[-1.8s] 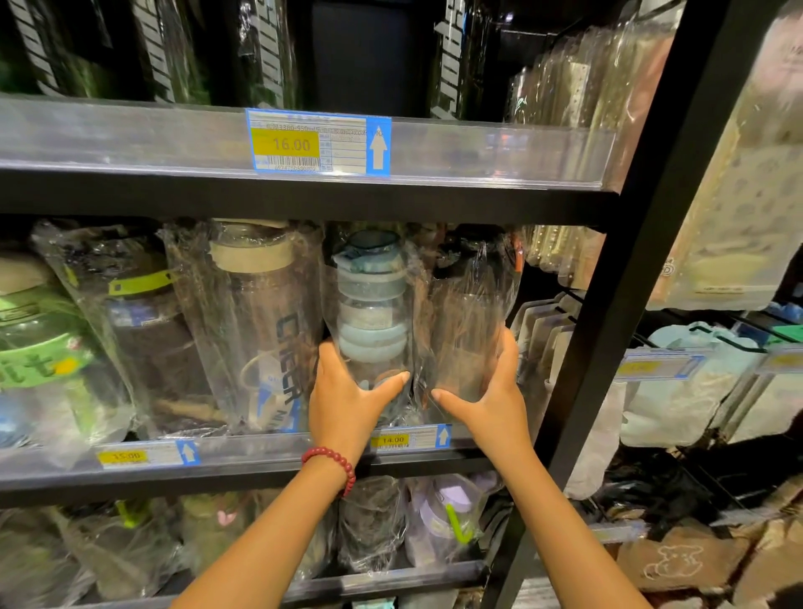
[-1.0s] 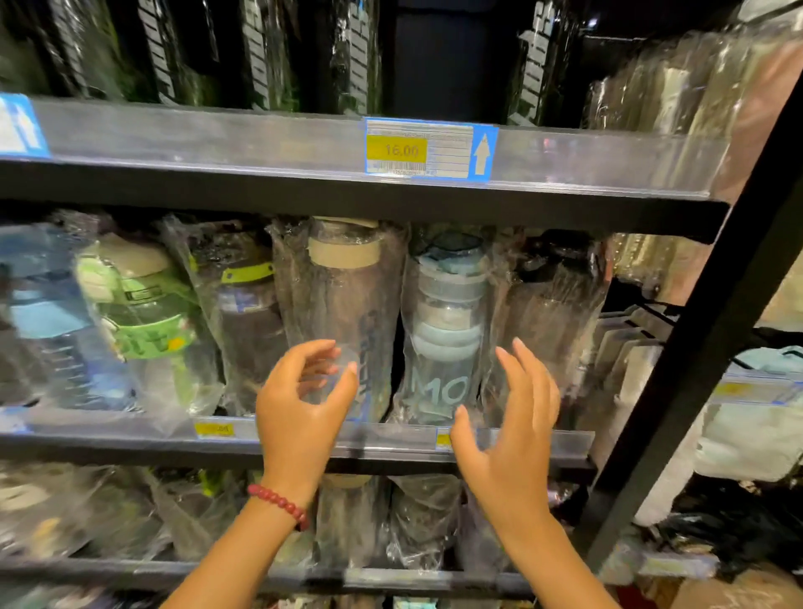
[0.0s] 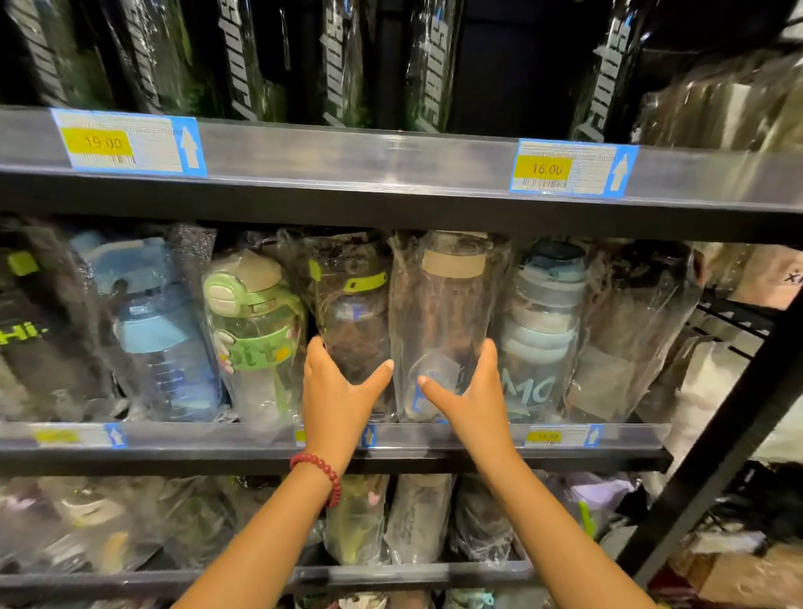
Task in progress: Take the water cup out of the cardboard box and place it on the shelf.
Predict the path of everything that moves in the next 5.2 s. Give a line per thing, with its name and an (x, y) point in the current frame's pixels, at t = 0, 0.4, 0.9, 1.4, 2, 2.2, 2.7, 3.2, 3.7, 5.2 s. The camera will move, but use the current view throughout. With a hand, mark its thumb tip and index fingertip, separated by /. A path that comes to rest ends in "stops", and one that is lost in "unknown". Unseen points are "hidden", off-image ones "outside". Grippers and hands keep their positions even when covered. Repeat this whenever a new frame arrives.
left hand: (391, 359)/(325, 332) (392, 361)/(336, 347) (388, 365)/(342, 345) (382, 369)/(345, 340) (359, 388)/(311, 326) (254, 373)/(230, 343) (164, 361)/(78, 334) (193, 357)/(115, 331) (200, 363)/(140, 333) (186, 374)/(144, 331)
right hand: (419, 379)/(483, 331) (413, 373)/(459, 346) (411, 382)/(469, 344) (413, 372)/(474, 348) (436, 404)/(486, 367) (377, 414)/(401, 378) (236, 408)/(288, 352) (234, 386)/(307, 338) (227, 379)/(302, 339) (230, 392)/(298, 341)

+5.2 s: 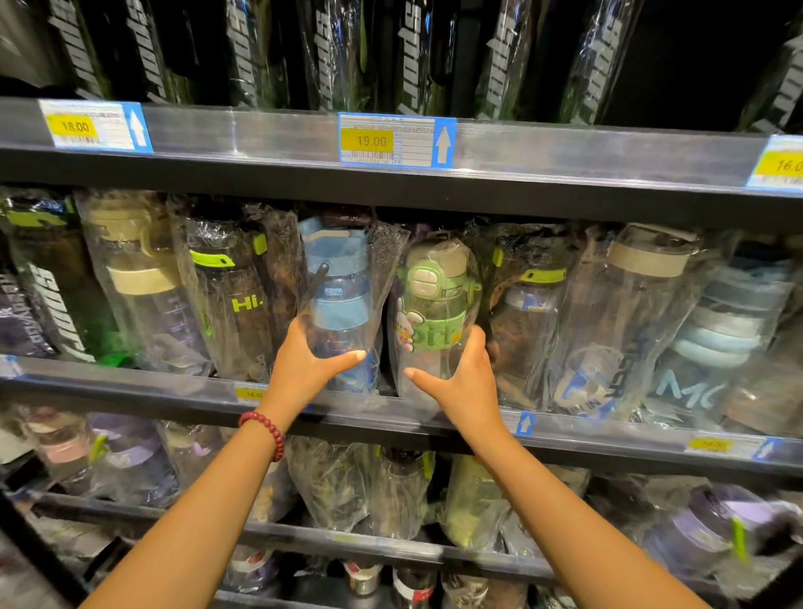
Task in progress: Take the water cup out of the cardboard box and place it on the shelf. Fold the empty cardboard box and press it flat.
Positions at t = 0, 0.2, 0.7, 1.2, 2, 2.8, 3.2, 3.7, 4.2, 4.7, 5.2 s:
left hand: (365, 350)/(322, 310) (364, 353)/(313, 315) (316, 522)/(274, 484) outside unknown
right hand: (404, 370)/(457, 328) (423, 368)/(471, 322) (407, 521)/(422, 469) outside outside outside outside outside outside outside outside

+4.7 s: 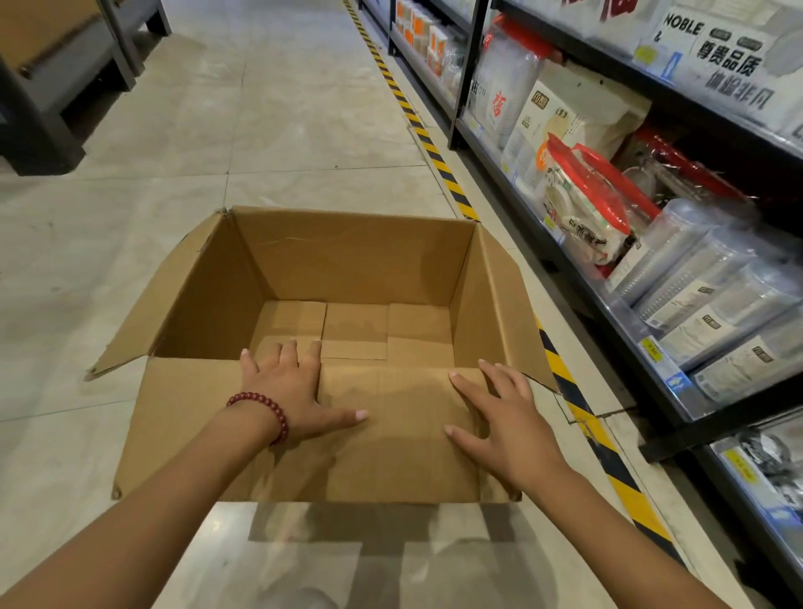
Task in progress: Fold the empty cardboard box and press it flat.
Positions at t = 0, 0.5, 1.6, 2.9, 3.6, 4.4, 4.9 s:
brown cardboard box: (341, 352) (341, 356) (341, 362) (308, 363) (289, 341) (197, 369) (237, 356)
left hand: (368, 409)/(318, 337) (379, 516)/(391, 382) (291, 500)/(334, 440) (290, 498)/(305, 481) (167, 430)/(187, 397) (215, 345)/(216, 308) (311, 439)/(287, 343)
right hand: (445, 421)/(448, 364) (470, 395)/(448, 370) (428, 457)/(425, 444) (459, 311)/(480, 275) (337, 300)/(369, 333) (231, 461)/(232, 436) (381, 307)/(405, 285)

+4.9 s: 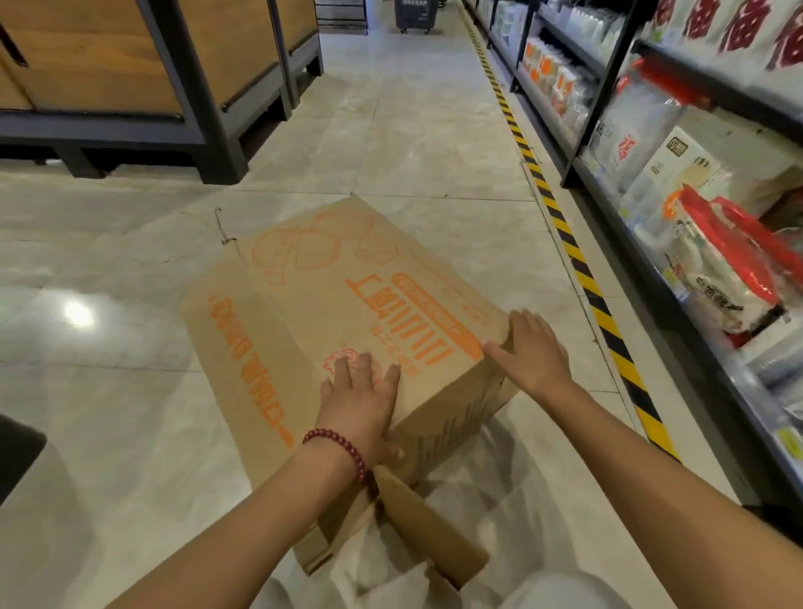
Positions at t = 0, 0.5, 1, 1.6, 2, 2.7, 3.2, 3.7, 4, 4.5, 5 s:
brown cardboard box: (351, 358) (355, 353) (338, 346) (358, 347) (340, 346) (334, 358) (331, 360) (336, 353) (333, 352) (337, 358) (341, 339)
left hand: (403, 445)/(396, 355) (286, 386)/(331, 333) (269, 366)/(271, 316) (290, 392)/(273, 326) (260, 305)/(244, 259) (419, 398)/(386, 340) (405, 381)/(379, 349) (417, 378)/(387, 335) (415, 390)/(386, 339) (373, 347)/(377, 338) (383, 364)/(339, 295)
right hand: (481, 338)/(506, 320) (419, 366)/(459, 356) (391, 386)/(400, 371) (511, 350)/(506, 355) (336, 411)/(353, 333) (440, 352)/(438, 341) (453, 351)/(457, 374) (493, 393)/(522, 426) (465, 328)/(472, 320) (464, 298)/(465, 270) (504, 275)/(522, 235)

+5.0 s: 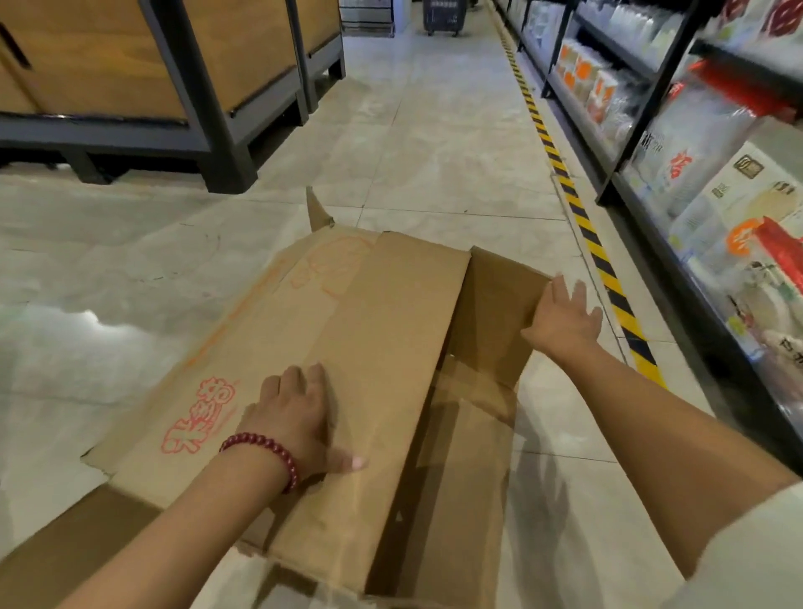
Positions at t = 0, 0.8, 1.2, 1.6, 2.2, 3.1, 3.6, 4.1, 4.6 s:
brown cardboard box: (320, 408) (349, 396) (354, 391) (381, 380) (378, 393) (378, 399) (380, 401) (380, 400) (355, 363)
left hand: (365, 457)/(318, 356) (504, 389)/(498, 337) (324, 373)/(317, 355) (330, 399)/(326, 372) (310, 434)/(298, 408) (275, 438)/(222, 405) (265, 422)/(218, 397) (271, 412)/(258, 406) (213, 369)/(197, 363)
right hand: (531, 327)/(555, 278) (530, 281)/(535, 238) (339, 539)/(330, 449) (427, 432)/(414, 397) (476, 480)/(486, 472) (448, 490)/(498, 474) (465, 490)/(520, 493) (467, 460)/(471, 449) (488, 421)/(482, 409)

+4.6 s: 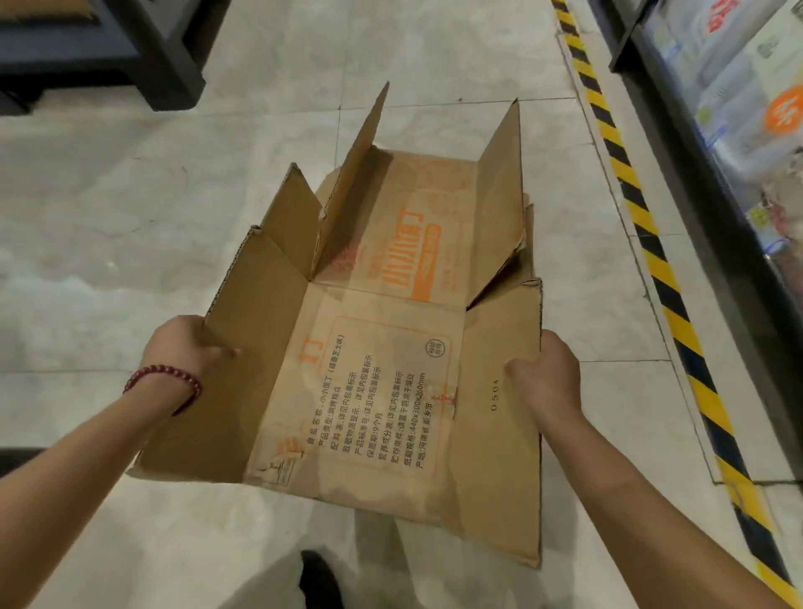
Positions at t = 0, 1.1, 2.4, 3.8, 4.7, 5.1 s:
brown cardboard box: (383, 324) hidden hidden outside outside outside

